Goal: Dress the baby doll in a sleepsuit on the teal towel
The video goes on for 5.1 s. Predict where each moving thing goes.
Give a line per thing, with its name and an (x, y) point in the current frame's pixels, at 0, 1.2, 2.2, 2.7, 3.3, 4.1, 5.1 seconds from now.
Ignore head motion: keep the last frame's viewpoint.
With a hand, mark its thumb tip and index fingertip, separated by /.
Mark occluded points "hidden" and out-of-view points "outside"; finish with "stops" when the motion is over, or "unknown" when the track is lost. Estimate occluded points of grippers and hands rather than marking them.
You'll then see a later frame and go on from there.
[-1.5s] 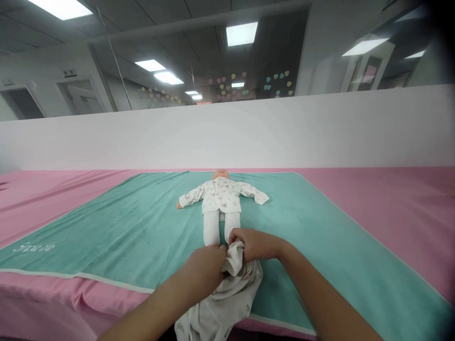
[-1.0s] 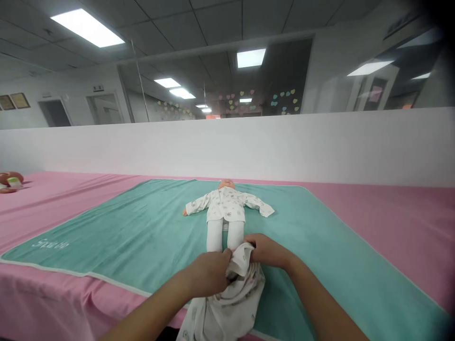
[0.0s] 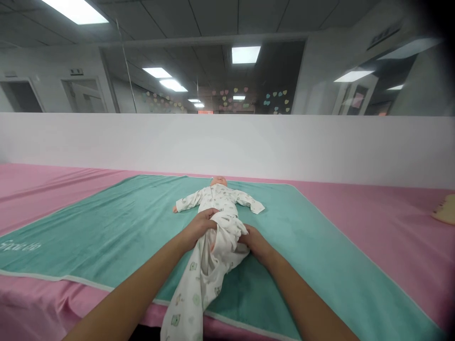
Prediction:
white patterned sleepsuit pants: (210, 260) (211, 239) (208, 253) (203, 255) (203, 254) (208, 255) (209, 251)
left hand: (219, 228)/(225, 217) (190, 201)/(194, 195) (216, 234)/(219, 225) (209, 211)/(208, 215) (212, 210)/(211, 215) (216, 231)/(218, 228) (215, 234)/(218, 221)
right hand: (233, 235)/(231, 232) (242, 214)/(242, 212) (220, 215)/(222, 215) (211, 225)/(213, 225) (220, 213)/(218, 216) (227, 222)/(226, 216) (220, 223)/(217, 215)

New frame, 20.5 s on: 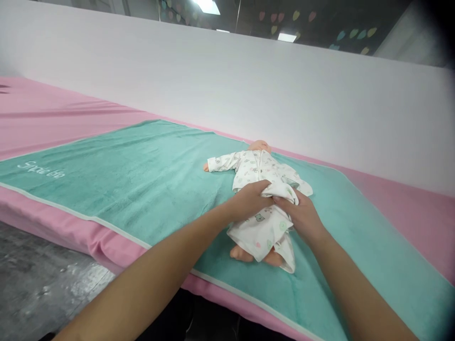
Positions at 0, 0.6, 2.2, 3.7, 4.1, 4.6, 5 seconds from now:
white patterned sleepsuit pants: (265, 227) (270, 225) (291, 250) (234, 252) (237, 256) (243, 259) (244, 256)
left hand: (275, 198)/(277, 198) (288, 208)/(283, 204) (298, 214)/(290, 203) (215, 232)/(220, 225) (209, 225)/(207, 227) (228, 238)/(222, 222) (231, 253)/(228, 223)
right hand: (276, 197)/(273, 189) (281, 203)/(272, 196) (298, 211)/(284, 206) (237, 258)/(220, 228) (248, 281)/(222, 243) (238, 252)/(224, 231) (251, 259)/(224, 229)

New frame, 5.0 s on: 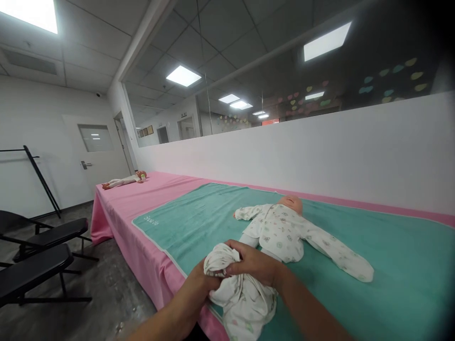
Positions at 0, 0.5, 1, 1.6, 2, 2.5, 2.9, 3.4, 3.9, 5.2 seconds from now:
white patterned sleepsuit pants: (241, 293) (243, 295) (239, 295) (242, 286) (240, 285) (241, 280) (244, 277) (256, 278) (256, 284) (256, 286)
left hand: (227, 281)/(232, 261) (226, 257)/(225, 259) (218, 263)/(214, 260) (231, 258)/(237, 250) (223, 263)/(228, 248) (224, 265)/(228, 251) (229, 237)/(237, 232) (263, 233)/(269, 226) (264, 256)/(266, 261) (260, 256)/(253, 252)
right hand: (228, 277)/(221, 258) (232, 290)/(219, 256) (228, 276)/(222, 264) (238, 271)/(229, 251) (241, 273)/(231, 256) (244, 251)/(242, 248) (268, 222)/(271, 233) (277, 230)/(277, 234) (291, 239)/(296, 237) (284, 248)/(296, 258)

